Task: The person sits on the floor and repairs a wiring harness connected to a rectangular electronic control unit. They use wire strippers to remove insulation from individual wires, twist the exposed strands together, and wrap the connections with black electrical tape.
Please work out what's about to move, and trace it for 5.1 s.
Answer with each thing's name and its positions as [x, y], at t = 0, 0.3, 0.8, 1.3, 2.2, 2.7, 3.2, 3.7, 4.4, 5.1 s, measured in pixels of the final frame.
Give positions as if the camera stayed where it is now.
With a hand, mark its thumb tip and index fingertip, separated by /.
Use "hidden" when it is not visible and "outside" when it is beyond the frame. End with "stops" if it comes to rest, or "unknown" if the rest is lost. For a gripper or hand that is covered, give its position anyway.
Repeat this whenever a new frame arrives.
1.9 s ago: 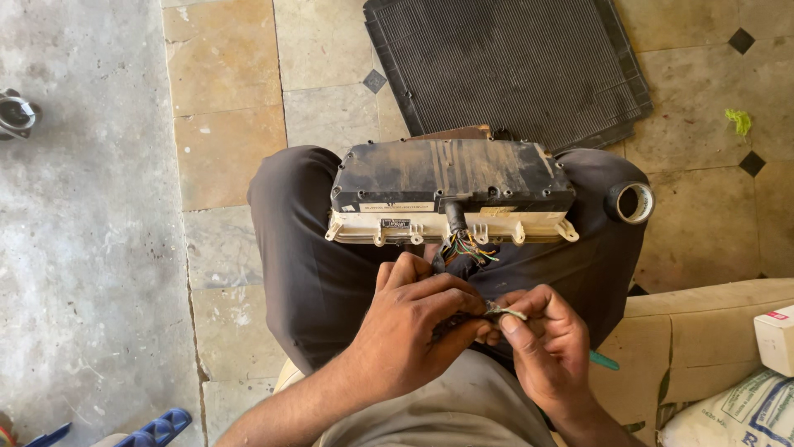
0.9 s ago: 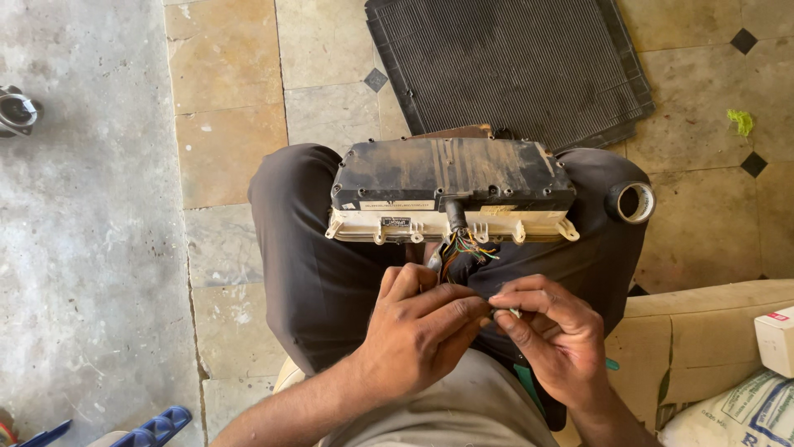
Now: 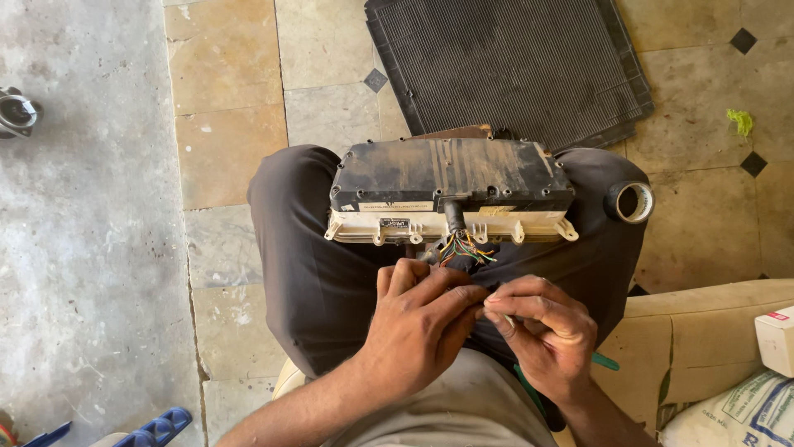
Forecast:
small black socket: hidden hidden [486, 328] [493, 335] [487, 303] [488, 316] [489, 328] [486, 320] [483, 315] [607, 268]
left hand: [475, 314]/[483, 294] [470, 311]/[473, 295] [472, 334]/[469, 318] [480, 346]/[482, 321] [474, 327]/[476, 305] [468, 321]/[470, 305] [478, 336]/[472, 319] [477, 329]/[477, 310] [476, 332]/[471, 309] [461, 320]/[461, 310]
right hand: [487, 310]/[491, 299] [478, 314]/[479, 285] [491, 350]/[496, 335] [514, 340]/[505, 334] [484, 323]/[494, 307] [478, 328]/[489, 313] [500, 338]/[498, 339] [485, 332]/[499, 323] [495, 324]/[498, 317] [620, 277]/[624, 287]

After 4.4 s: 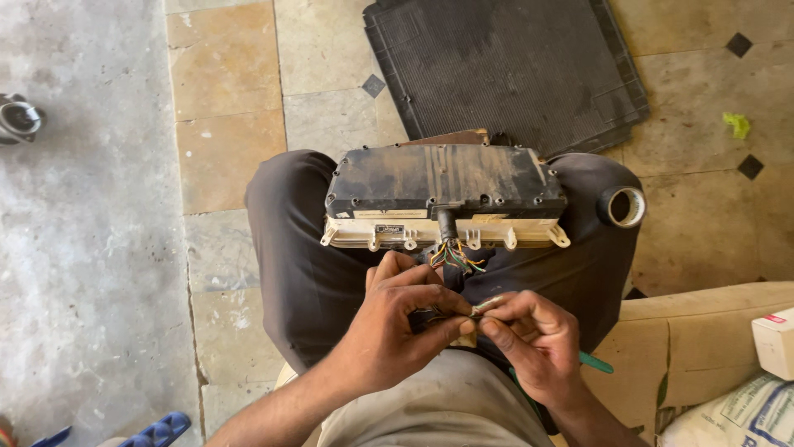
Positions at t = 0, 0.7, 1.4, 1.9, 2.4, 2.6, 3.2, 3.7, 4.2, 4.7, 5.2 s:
multicolored wiring harness: [447, 264] [446, 269] [442, 289] [450, 294] [446, 291] [442, 292] [444, 285] [447, 287] stops
green-handled wire strippers: [589, 361] [589, 361] [589, 361] [589, 361] [589, 361] [589, 361] [554, 375] [553, 395] [516, 365] [519, 366] [523, 364]
small black socket: [476, 318] [599, 272] hidden hidden hidden hidden hidden hidden hidden hidden hidden
left hand: [469, 335]/[464, 312] [455, 323]/[455, 312] [453, 345]/[422, 296] [463, 341]/[470, 301] [459, 341]/[465, 302] [456, 340]/[460, 304] [471, 335]/[466, 299] [474, 333]/[467, 304] [472, 334]/[465, 298] [472, 332]/[465, 299] [482, 347]/[473, 315]
right hand: [490, 326]/[492, 320] [613, 281]/[617, 290] [494, 308]/[491, 301] [515, 316]/[518, 301] [515, 329]/[526, 311] [513, 354]/[537, 315] [547, 365]/[573, 353] [529, 394]/[531, 342] [500, 364]/[511, 308] [506, 366]/[512, 315] [511, 376]/[507, 327]

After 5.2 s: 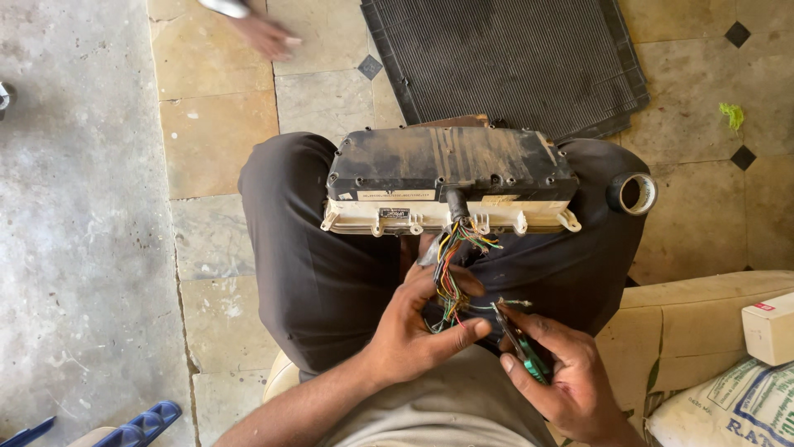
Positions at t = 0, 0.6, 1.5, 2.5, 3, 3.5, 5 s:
green-handled wire strippers: [522, 348] [517, 347] [507, 345] [500, 348] stops
left hand: [480, 332]/[471, 300] [477, 316]/[466, 314] [468, 316]/[464, 308] [468, 322]/[461, 313] [467, 322]/[459, 310] [472, 327]/[461, 314] [473, 311]/[465, 315]
right hand: [507, 361]/[503, 312] [498, 363]/[490, 310] [495, 353]/[495, 297] [485, 358]/[483, 299] [483, 359]/[481, 303] [490, 386]/[471, 320] [489, 389]/[482, 318]

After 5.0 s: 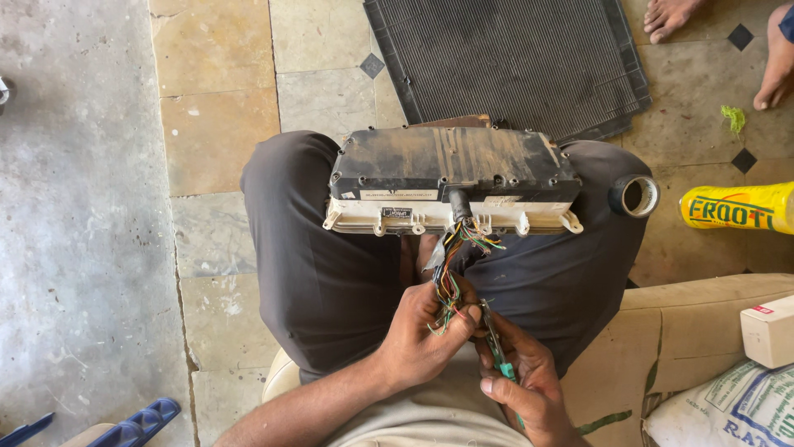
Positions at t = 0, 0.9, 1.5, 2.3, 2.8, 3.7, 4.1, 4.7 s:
multicolored wiring harness: [447, 277] [441, 271] [446, 261] [455, 251] [447, 266] stops
green-handled wire strippers: [498, 349] [714, 322] hidden hidden [679, 294] [528, 330] stops
length of black wire: hidden hidden [515, 139] [577, 181] [663, 241] [483, 285] [469, 297] [464, 317]
left hand: [477, 310]/[469, 314] [469, 317]/[471, 296] [466, 304]/[464, 278] [482, 317]/[471, 260] [410, 320]/[389, 312] [457, 306]/[454, 276] [439, 319]/[451, 286] [465, 340]/[464, 328]
right hand: [491, 387]/[485, 317] [700, 324]/[744, 297] [527, 151]/[524, 137] [556, 149]/[562, 136] [658, 290]/[688, 279] [504, 322]/[520, 299] [496, 325]/[509, 305] [496, 335]/[496, 312]

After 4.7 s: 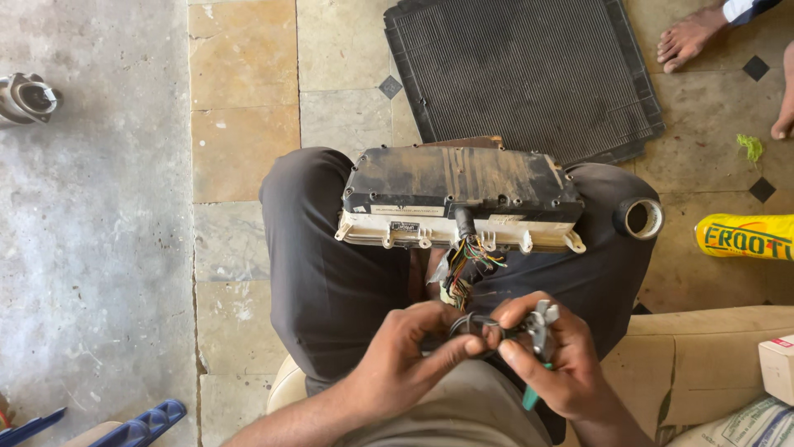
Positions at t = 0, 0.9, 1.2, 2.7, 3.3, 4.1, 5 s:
green-handled wire strippers: [537, 346] [508, 353] [510, 353] [500, 350] [515, 352] [599, 361] [525, 352]
length of black wire: [475, 325] [463, 342] [462, 346] [458, 347] [479, 362] [412, 330] [430, 305]
left hand: [475, 347]/[475, 336] [440, 345]/[453, 331] [441, 339]/[447, 334] [455, 362]/[449, 332] [456, 370]/[469, 353] [241, 266]/[281, 256] [439, 320]/[446, 311]
right hand: [507, 346]/[508, 323] [483, 356]/[478, 343] [483, 348]/[478, 333] [470, 347]/[471, 332] [490, 343]/[482, 328] [566, 355]/[572, 344] [499, 349]/[507, 293]

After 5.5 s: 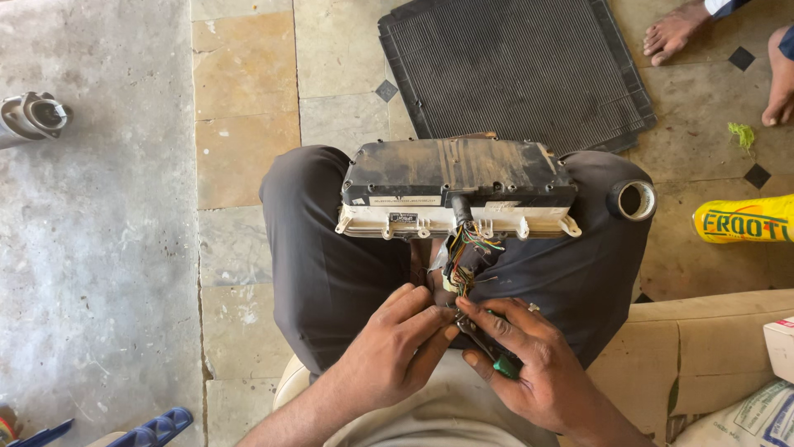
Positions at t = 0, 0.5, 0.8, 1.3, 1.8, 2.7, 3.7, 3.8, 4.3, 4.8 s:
multicolored wiring harness: [458, 263] [458, 263] [458, 263] [458, 263] [458, 263] [458, 263] [471, 254] stops
green-handled wire strippers: [488, 348] [493, 345] [488, 340] [490, 344] [718, 345] [654, 355] stops
length of black wire: [452, 314] [453, 315] [451, 315] [452, 321] [435, 315] [415, 265] [456, 263] [456, 263] [459, 259] [466, 259]
left hand: [453, 338]/[452, 327] [472, 352]/[457, 326] [474, 346]/[438, 345] [479, 343]/[440, 347] [463, 321]/[418, 333] [412, 275]/[420, 274] [462, 273]/[459, 255] [462, 275]/[461, 255] [460, 275]/[465, 253] [446, 280]/[469, 249]
right hand: [466, 360]/[460, 300] [492, 381]/[465, 318] [489, 380]/[469, 317] [493, 384]/[476, 318] [671, 340]/[747, 293] [479, 264]/[493, 249] [480, 269]/[475, 265] [479, 272]/[475, 266] [472, 262]/[486, 271] [497, 280]/[511, 261]

